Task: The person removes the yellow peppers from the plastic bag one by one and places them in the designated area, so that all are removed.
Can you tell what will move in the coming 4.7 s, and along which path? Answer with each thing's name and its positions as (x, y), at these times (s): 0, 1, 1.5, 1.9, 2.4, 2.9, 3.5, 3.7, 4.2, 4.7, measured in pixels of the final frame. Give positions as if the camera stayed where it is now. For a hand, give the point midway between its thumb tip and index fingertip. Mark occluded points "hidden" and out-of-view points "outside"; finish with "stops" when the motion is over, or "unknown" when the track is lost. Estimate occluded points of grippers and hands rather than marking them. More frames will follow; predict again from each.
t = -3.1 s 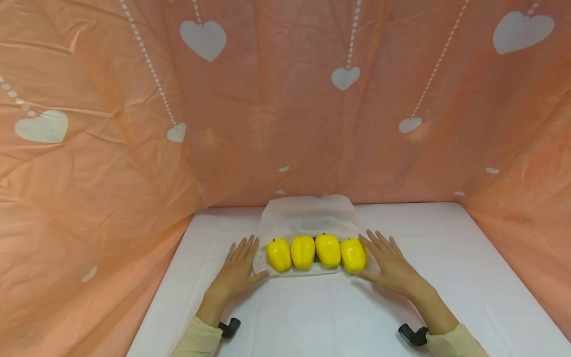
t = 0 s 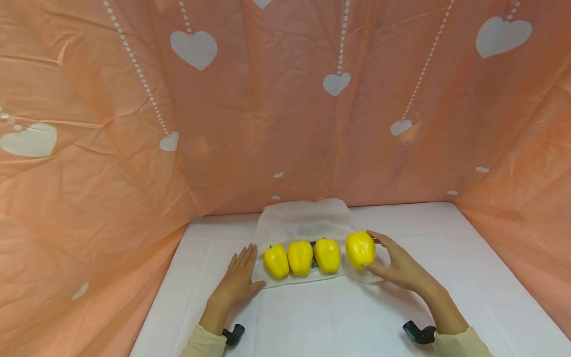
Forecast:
yellow bell pepper: (360, 249) (376, 242) (383, 239) stops
right hand: (364, 250) (379, 243) (386, 241) stops

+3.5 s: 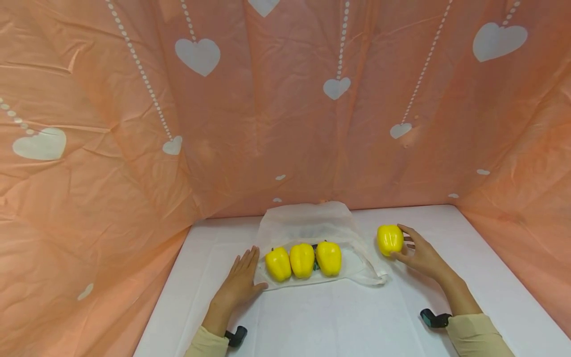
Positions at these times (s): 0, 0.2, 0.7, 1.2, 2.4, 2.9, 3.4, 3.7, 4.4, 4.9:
right hand: (390, 241) (390, 242) (388, 242) (388, 242) (383, 240) (368, 244) (353, 250) (347, 253) (335, 258) (332, 258)

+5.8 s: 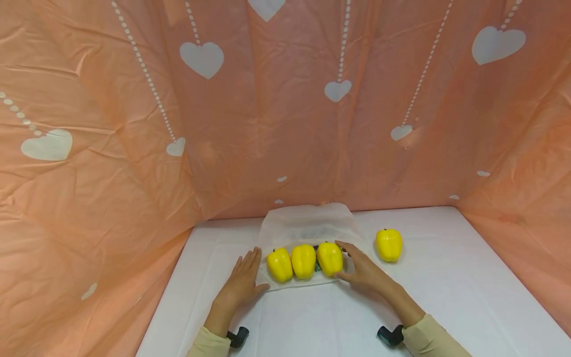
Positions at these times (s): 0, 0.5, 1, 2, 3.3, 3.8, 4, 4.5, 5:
yellow bell pepper: (330, 259) (331, 259) (332, 259) (341, 257) (360, 250) (370, 248) (372, 247) (381, 243) (389, 241)
right hand: (332, 259) (332, 259) (334, 259) (342, 258) (363, 251) (372, 249) (375, 249) (384, 246) (393, 242)

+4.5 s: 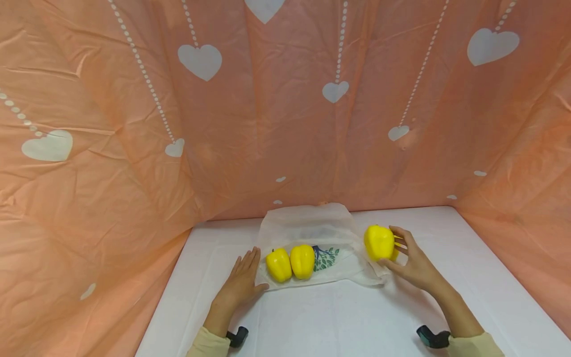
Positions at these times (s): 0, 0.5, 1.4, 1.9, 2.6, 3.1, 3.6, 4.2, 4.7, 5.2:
yellow bell pepper: (379, 243) (387, 240) (402, 236) (410, 232) (417, 237) (416, 243) stops
right hand: (382, 245) (390, 242) (407, 238) (415, 235) (421, 239) (418, 244) stops

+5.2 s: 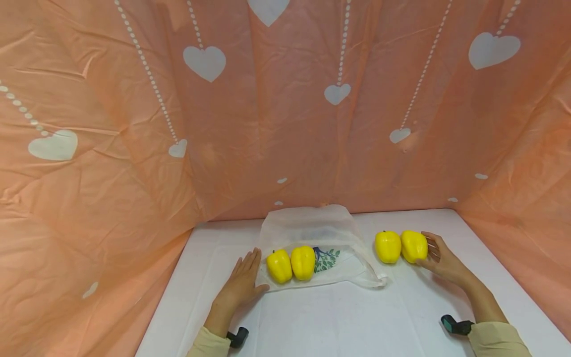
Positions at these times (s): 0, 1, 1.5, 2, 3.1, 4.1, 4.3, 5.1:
right hand: (415, 248) (415, 246) (412, 243) (402, 242) (374, 248) (358, 253) (354, 254) (343, 257)

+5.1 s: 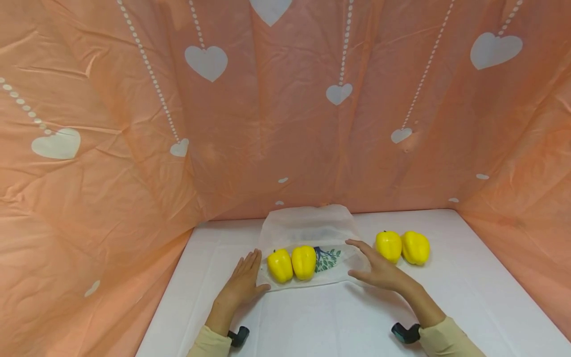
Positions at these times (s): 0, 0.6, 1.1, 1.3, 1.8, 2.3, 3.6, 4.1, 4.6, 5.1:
yellow bell pepper: (304, 263) (304, 263) (304, 263) (304, 263) (304, 263) (304, 262) (305, 262) (310, 263) (315, 261) (322, 258)
right hand: (344, 257) (333, 259) (325, 261) (320, 262) (311, 263) (307, 262) (306, 262) (311, 262) (316, 260) (323, 259)

